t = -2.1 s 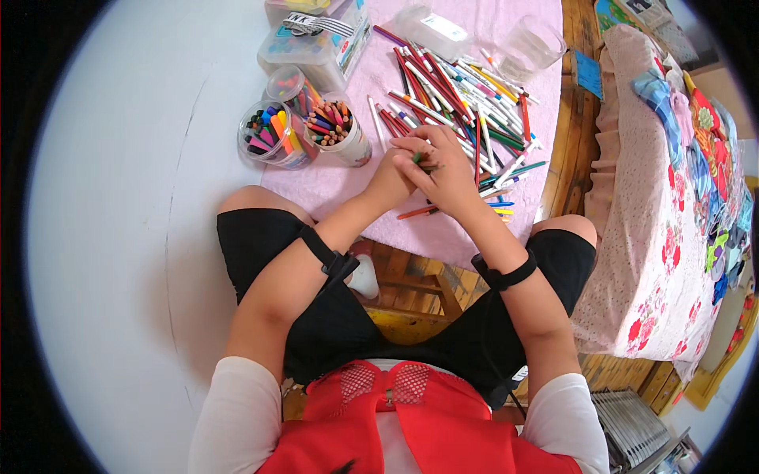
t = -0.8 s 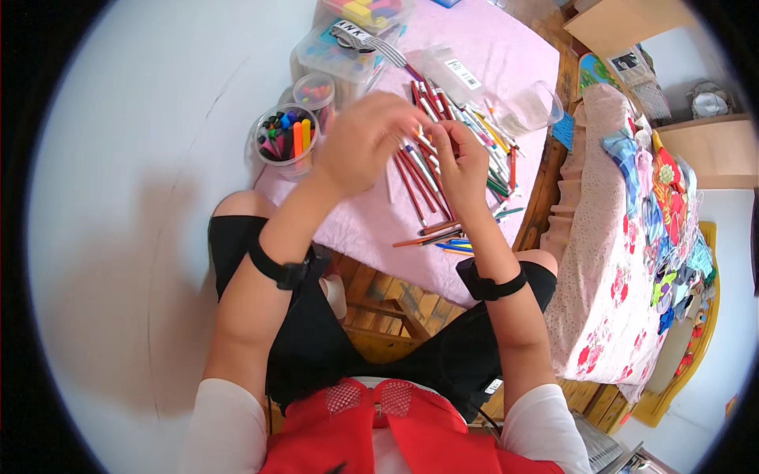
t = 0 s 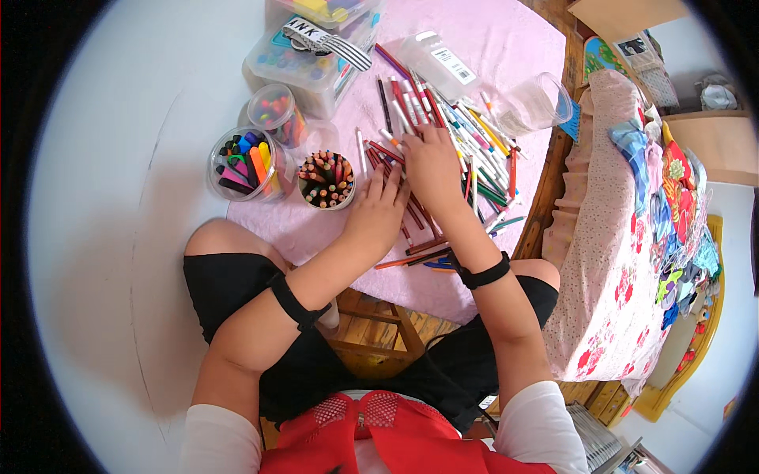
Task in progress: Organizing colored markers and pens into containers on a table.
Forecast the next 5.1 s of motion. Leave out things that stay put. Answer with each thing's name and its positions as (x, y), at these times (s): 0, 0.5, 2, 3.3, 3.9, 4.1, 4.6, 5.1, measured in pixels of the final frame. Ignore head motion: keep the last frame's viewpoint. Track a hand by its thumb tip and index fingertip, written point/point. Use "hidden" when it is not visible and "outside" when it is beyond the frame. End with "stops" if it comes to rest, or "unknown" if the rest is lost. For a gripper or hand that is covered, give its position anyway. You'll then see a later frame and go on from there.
bunch of black, yellow and teal pencils: (384, 107) (380, 106) (391, 192) (397, 181) (385, 166) (379, 165) (382, 172) (388, 171)
light green pencil: hidden hidden hidden (435, 158) (429, 132) (411, 139) (397, 173) (430, 152)
left hand: (395, 212)/(404, 179) (397, 209)/(404, 178) (398, 175)/(413, 186) (407, 180)/(411, 185) (397, 170)/(404, 174) (391, 165)/(398, 160) (395, 162)/(406, 161) (400, 163)/(411, 164)
right hand: (406, 151)/(405, 137) (383, 118)/(395, 116) (420, 136)/(427, 137) (438, 173)/(442, 166) (423, 165)/(430, 166) (409, 168)/(412, 170) (430, 165)/(441, 148) (457, 176)/(454, 167)

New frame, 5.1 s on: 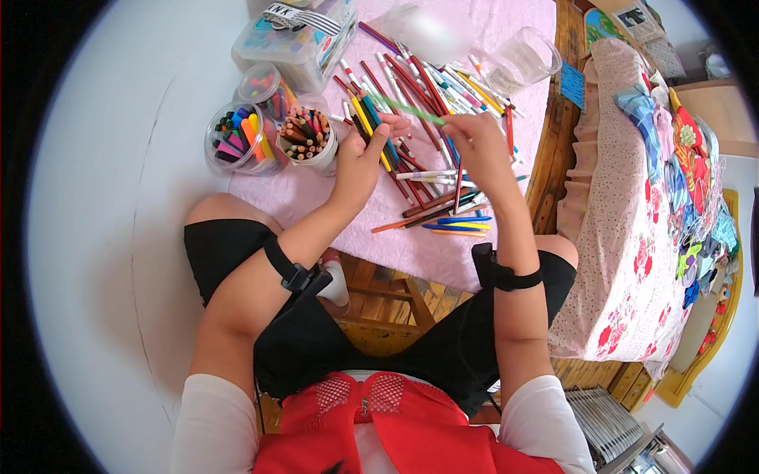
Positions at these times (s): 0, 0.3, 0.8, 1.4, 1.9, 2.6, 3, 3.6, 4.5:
bunch of black, yellow and teal pencils: (374, 132) (385, 131) (372, 167) (398, 165) (349, 99) (300, 118) hidden hidden hidden
light green pencil: (417, 113) (441, 144) (373, 167) hidden hidden hidden hidden hidden hidden
bunch of blue and green pencils: hidden hidden hidden hidden hidden hidden hidden (442, 137) (427, 129)
left hand: (386, 123)/(399, 126) (403, 135)/(411, 131) (378, 175)/(383, 147) (395, 177)/(405, 148) (240, 151)/(267, 144) (312, 106)/(309, 86) (408, 192)/(408, 169) (418, 220)/(430, 171) (417, 212)/(434, 175)
right hand: (447, 133)/(444, 125) (432, 146)/(443, 142) (363, 194)/(364, 163) (370, 189)/(376, 168) (336, 96)/(349, 90) (368, 115)/(370, 110) (481, 132)/(486, 132) (447, 136)/(446, 131) (437, 158)/(445, 153)

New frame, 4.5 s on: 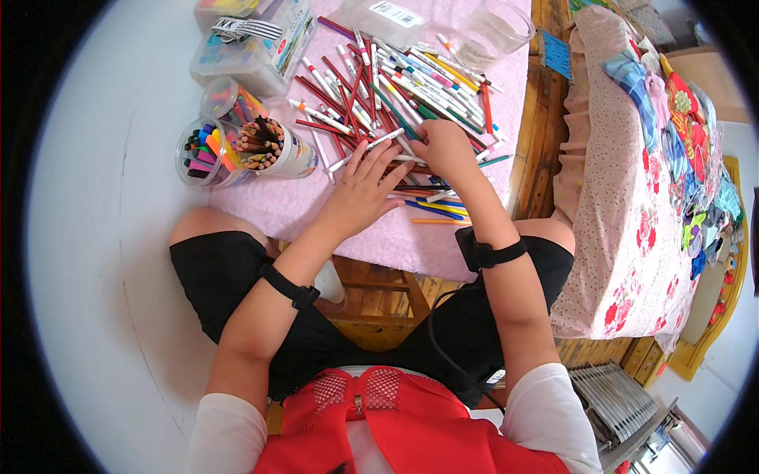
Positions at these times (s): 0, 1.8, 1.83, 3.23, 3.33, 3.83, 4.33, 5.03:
bunch of blue and green pencils: (401, 116) (380, 131) (381, 127) hidden hidden hidden hidden hidden
bunch of dark green pencils: hidden hidden hidden (443, 126) (435, 120) (412, 101) (347, 118) hidden
left hand: (398, 203)/(410, 163) (376, 169)/(380, 145) (374, 170)/(378, 145) (267, 111)/(266, 85) (275, 134)/(280, 110) (389, 179)/(397, 168) (394, 177)/(398, 165) (397, 182)/(397, 149)
right hand: (414, 144)/(423, 139) (361, 149)/(366, 114) (356, 158)/(357, 132) (459, 100)/(461, 100) (448, 129)/(454, 121) (413, 117)/(422, 104) (370, 122)/(384, 111) (356, 95)/(360, 94)

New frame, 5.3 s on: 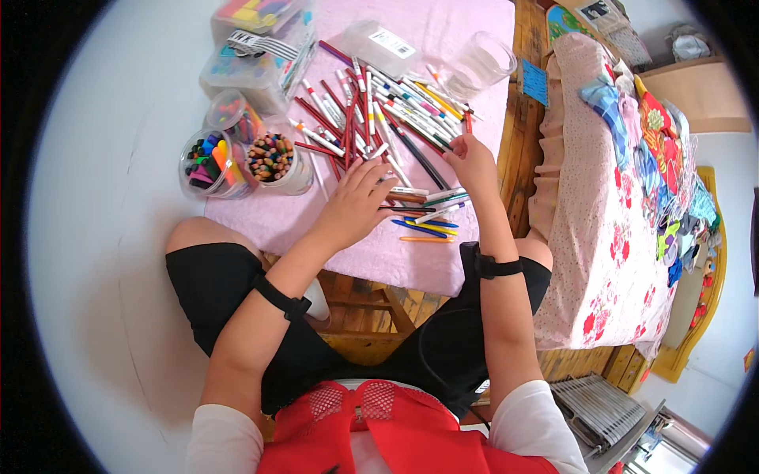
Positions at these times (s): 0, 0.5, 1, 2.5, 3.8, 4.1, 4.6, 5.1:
bunch of red and green pencils: (417, 133) (406, 134) (360, 172) (264, 133) hidden hidden hidden hidden
bunch of black and grey pencils: (420, 158) (420, 158) (420, 158) hidden (400, 110) (299, 102) (273, 136) hidden
left hand: (388, 212)/(396, 181) (387, 194)/(391, 172) (372, 171)/(377, 175) (275, 155)/(269, 145) (318, 164)/(266, 114) (317, 164)/(267, 106) (304, 158)/(245, 110) (302, 156)/(303, 126)
right hand: (446, 153)/(452, 146) (424, 163)/(426, 161) (448, 149)/(451, 144) (367, 155)/(367, 156) (371, 132)/(377, 118) (287, 144)/(299, 128) (278, 157)/(286, 136) (331, 153)/(331, 144)

